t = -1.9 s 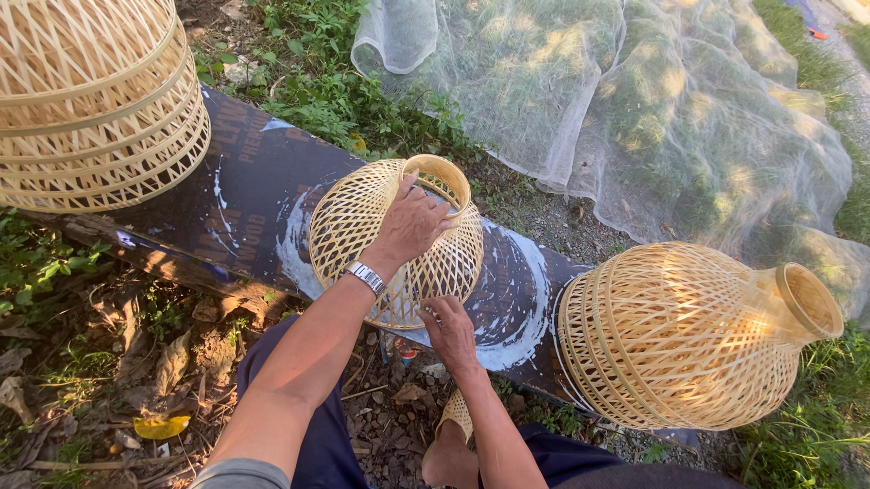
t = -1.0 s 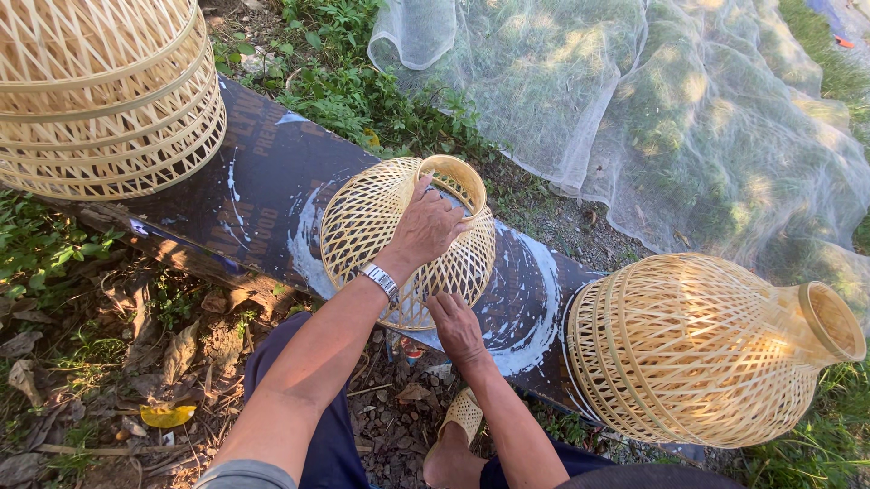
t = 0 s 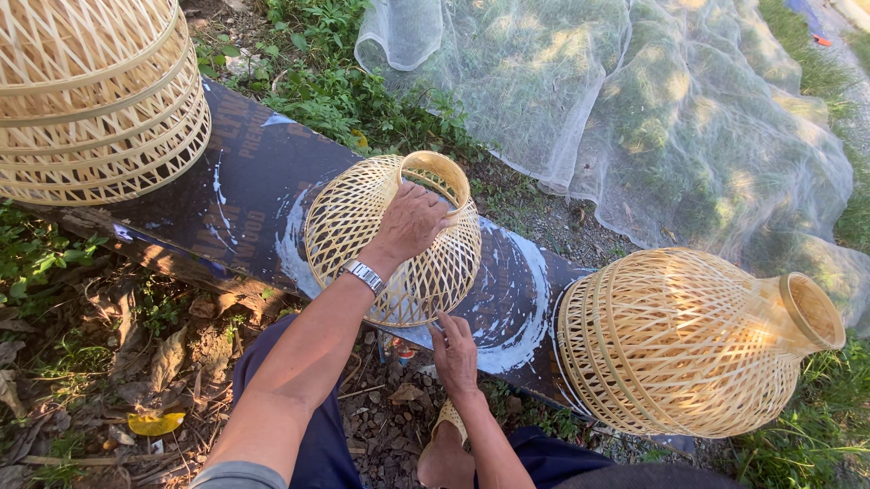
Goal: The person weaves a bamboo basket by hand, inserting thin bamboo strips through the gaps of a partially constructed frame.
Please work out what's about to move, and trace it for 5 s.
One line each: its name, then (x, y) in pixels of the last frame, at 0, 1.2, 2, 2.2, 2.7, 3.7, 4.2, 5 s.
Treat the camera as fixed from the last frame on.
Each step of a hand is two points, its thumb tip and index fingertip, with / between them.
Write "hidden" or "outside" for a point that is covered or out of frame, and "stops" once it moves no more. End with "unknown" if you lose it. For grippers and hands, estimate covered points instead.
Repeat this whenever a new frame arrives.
left hand: (449, 224)/(442, 217) (450, 224)/(439, 218) (446, 224)/(446, 213) (444, 224)/(447, 213) (441, 213)/(450, 193) (439, 216)/(430, 211) stops
right hand: (429, 329)/(434, 312) (425, 310)/(439, 297) (424, 299)/(438, 296) (425, 298)/(439, 299) (428, 315)/(433, 310) (400, 305)/(409, 294) (399, 304)/(408, 299) (394, 319)/(403, 299)

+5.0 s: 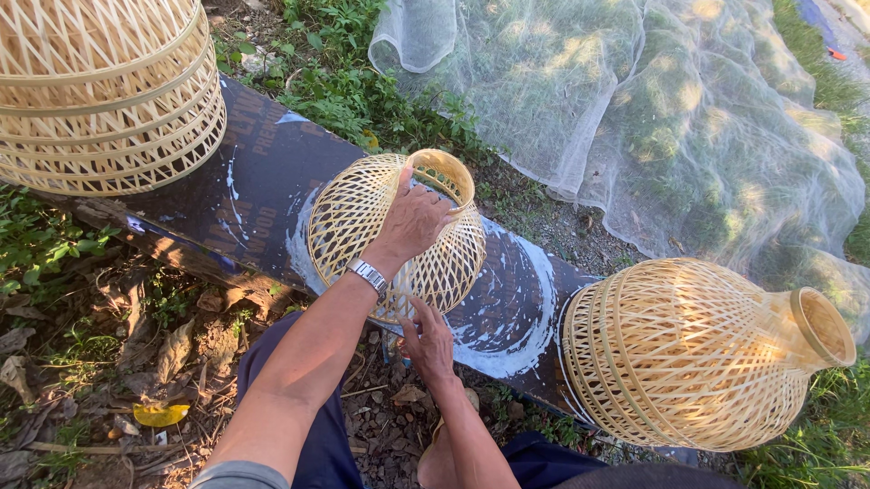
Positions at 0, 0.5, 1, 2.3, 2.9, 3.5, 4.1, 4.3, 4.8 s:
right hand: (402, 320)/(412, 300) (400, 315)/(410, 299) (419, 307)/(432, 297) (425, 315)/(437, 299) (422, 311)/(431, 301) (413, 323)/(423, 301) (425, 321)/(437, 301) (422, 315)/(433, 298) (423, 311)/(432, 304)

